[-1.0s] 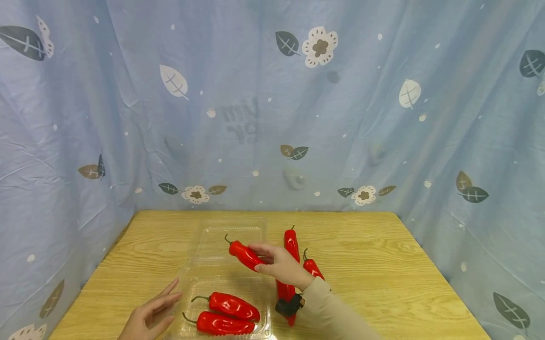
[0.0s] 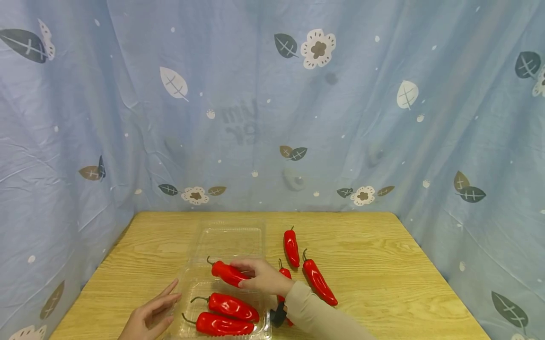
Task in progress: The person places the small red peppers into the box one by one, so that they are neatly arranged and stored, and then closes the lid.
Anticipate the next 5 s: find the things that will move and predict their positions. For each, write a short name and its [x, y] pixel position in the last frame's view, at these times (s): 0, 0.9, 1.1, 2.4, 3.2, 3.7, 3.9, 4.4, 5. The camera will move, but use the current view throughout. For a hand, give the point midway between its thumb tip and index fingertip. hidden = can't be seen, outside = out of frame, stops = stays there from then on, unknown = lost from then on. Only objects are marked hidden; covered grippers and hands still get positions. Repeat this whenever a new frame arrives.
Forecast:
small red pepper: [232, 275] [230, 284] [230, 286] [232, 287] stops
right hand: [233, 277] [232, 285] [233, 287] [231, 281] [255, 262] [294, 260] [305, 261] [317, 267] [316, 275]

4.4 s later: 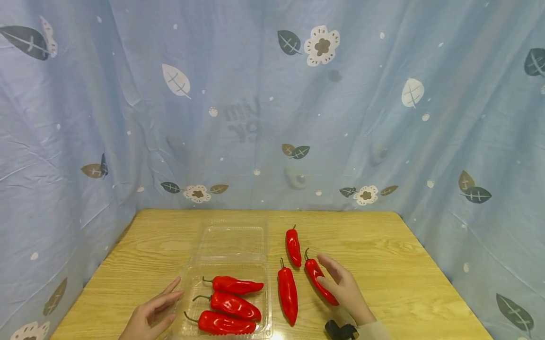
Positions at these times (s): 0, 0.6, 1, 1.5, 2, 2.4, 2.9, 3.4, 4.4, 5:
small red pepper: [319, 281] [319, 281] [320, 278] [323, 277] [327, 276] [327, 275] [326, 273] [325, 271] [307, 273] [286, 275]
right hand: [319, 267] [318, 275] [317, 277] [323, 276] [328, 276] [328, 275] [327, 273] [326, 271] [310, 274] [289, 275]

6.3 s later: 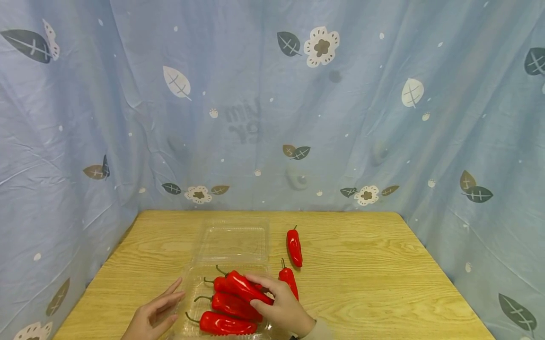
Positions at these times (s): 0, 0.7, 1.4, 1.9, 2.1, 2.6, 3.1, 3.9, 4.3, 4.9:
small red pepper: [247, 289] [235, 301] [228, 314] [227, 318] [226, 321] [226, 321] [226, 321] [232, 316] stops
right hand: [246, 290] [234, 301] [225, 315] [226, 320] [225, 321] [226, 320] [226, 320] [233, 308] [245, 291] [288, 272]

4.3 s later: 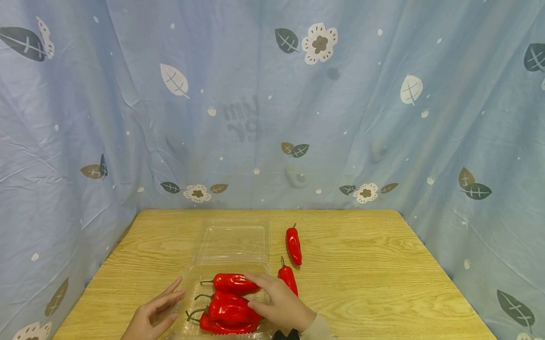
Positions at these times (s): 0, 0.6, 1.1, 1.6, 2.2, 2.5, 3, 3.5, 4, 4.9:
small red pepper: [288, 282] [288, 282] [288, 282] [292, 289] [292, 284] [293, 283] [294, 276] [295, 273] [288, 271] [256, 270]
right hand: [245, 290] [287, 270] [292, 276] [289, 281] [290, 282] [290, 282] [292, 276] [293, 273] [286, 270] [252, 270]

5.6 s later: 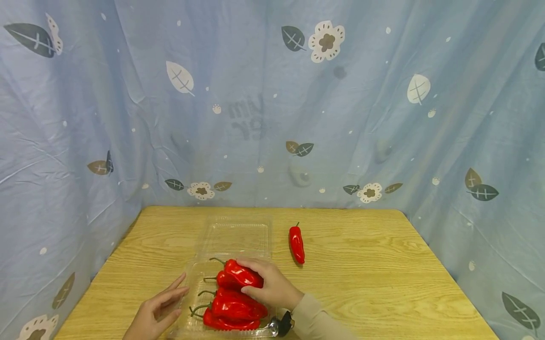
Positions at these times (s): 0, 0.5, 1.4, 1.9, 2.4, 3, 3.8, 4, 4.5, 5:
small red pepper: [244, 276] [239, 282] [238, 288] stops
right hand: [238, 277] [233, 286] [232, 292] [232, 291] [233, 289] [234, 283] [253, 263] [264, 254] [283, 241] [289, 238]

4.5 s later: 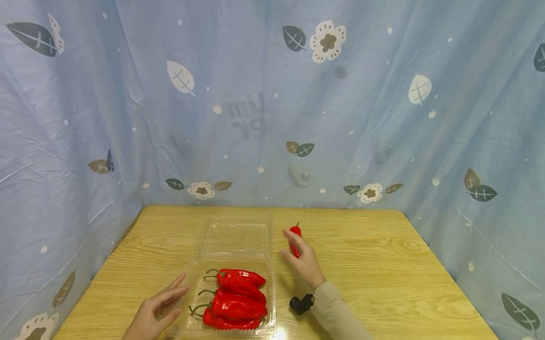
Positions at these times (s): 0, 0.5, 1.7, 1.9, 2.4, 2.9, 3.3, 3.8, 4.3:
small red pepper: [295, 243] [295, 243] [300, 241] [302, 240] [304, 241] [303, 239] [299, 235] [289, 234] [275, 243]
right hand: [284, 241] [289, 238] [300, 240] [303, 240] [306, 241] [306, 240] [301, 236] [290, 236] [276, 243]

